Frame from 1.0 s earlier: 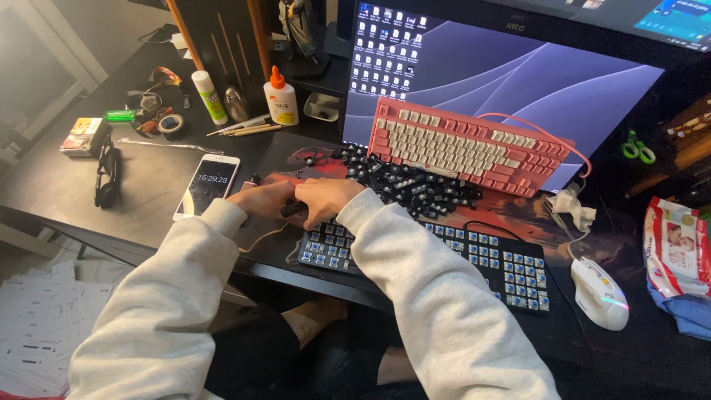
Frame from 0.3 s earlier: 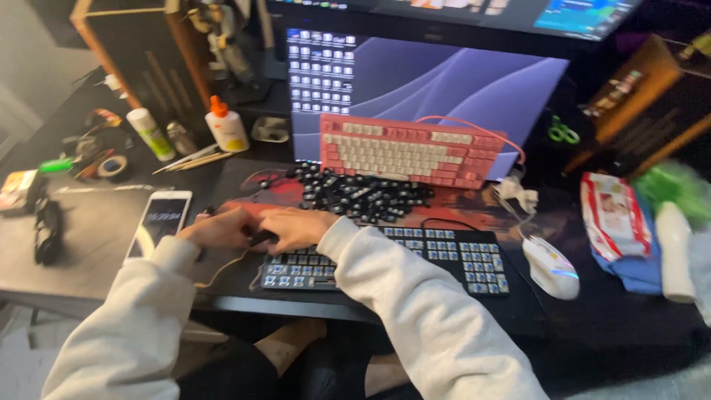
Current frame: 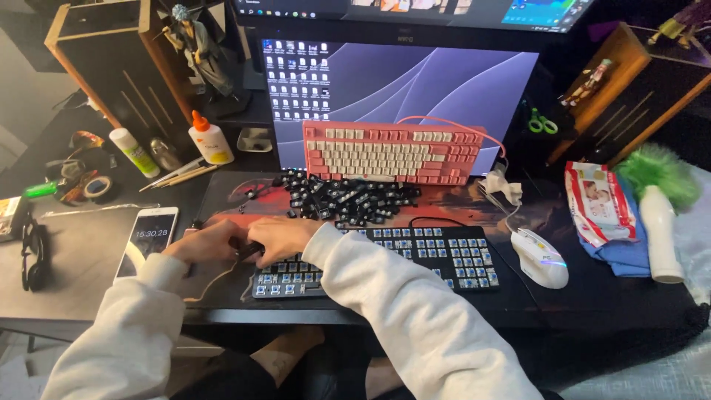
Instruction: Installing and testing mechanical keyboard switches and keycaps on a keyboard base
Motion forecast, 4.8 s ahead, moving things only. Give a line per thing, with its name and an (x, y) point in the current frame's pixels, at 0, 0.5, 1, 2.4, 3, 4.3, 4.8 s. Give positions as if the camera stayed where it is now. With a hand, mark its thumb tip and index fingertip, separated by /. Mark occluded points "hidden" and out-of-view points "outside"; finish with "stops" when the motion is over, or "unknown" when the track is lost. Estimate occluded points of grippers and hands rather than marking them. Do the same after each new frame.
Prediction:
black spacebar keycap: (249, 251) (249, 249) (248, 250) (343, 237) stops
left hand: (244, 258)/(249, 251) (250, 263)/(253, 248) (251, 262)/(254, 247) (250, 278)/(259, 261) (256, 272)/(258, 261) (246, 264)/(254, 252) (277, 224)/(286, 212)
right hand: (258, 264)/(267, 253) (259, 261)/(270, 250) (261, 257)/(271, 248) (345, 244)/(338, 236) (353, 195)/(359, 161) (499, 238)/(498, 210) (525, 249)/(531, 231)

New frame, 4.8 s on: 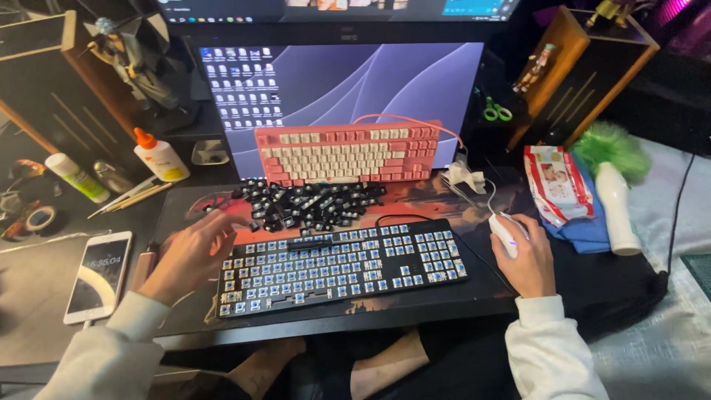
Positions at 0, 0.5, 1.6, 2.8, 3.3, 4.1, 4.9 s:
white wired computer mouse: (510, 234) (515, 237) (522, 251) (522, 251) (513, 240) (499, 239) (504, 246)
left hand: (238, 240)/(246, 226) (256, 250)/(269, 243) (268, 266)/(278, 262) (275, 270)/(282, 266) (288, 275)/(291, 266) (292, 290)/(287, 287) (289, 286)/(289, 284)
right hand: (492, 238)/(497, 220) (501, 241)/(506, 224) (328, 183)/(318, 158) (396, 195)/(395, 167) (492, 249)/(501, 212) (492, 247)/(490, 216) (498, 253)/(493, 227)

